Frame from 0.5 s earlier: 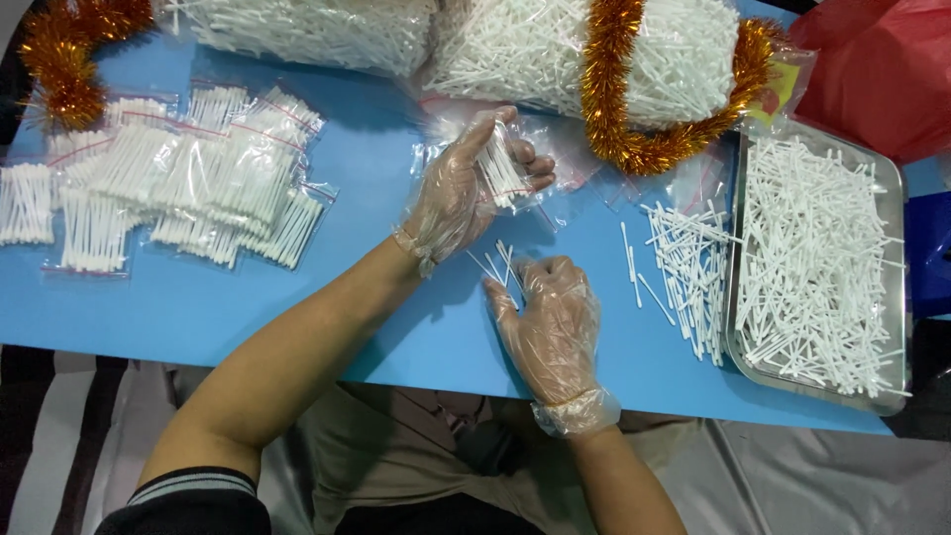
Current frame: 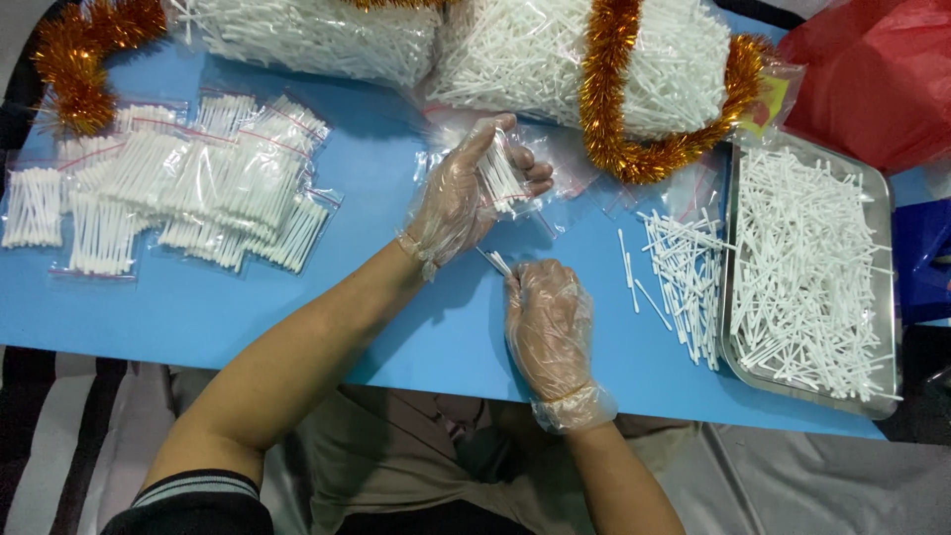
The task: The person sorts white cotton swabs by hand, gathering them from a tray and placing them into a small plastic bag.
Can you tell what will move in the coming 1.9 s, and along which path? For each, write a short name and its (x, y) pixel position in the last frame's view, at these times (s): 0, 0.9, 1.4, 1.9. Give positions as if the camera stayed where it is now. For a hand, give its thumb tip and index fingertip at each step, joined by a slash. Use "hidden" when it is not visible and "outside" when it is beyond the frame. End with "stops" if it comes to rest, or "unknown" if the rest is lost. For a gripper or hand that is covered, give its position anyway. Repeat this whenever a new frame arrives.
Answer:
small bunch of white cotton swabs: (502, 266) (531, 205) (529, 212) (524, 213)
left hand: (498, 122)/(516, 115) (546, 155)/(538, 129) (529, 155)/(526, 133) (525, 149)/(523, 129)
right hand: (509, 276)/(516, 288) (521, 211)/(530, 214) (541, 236)/(545, 223) (531, 241)/(541, 219)

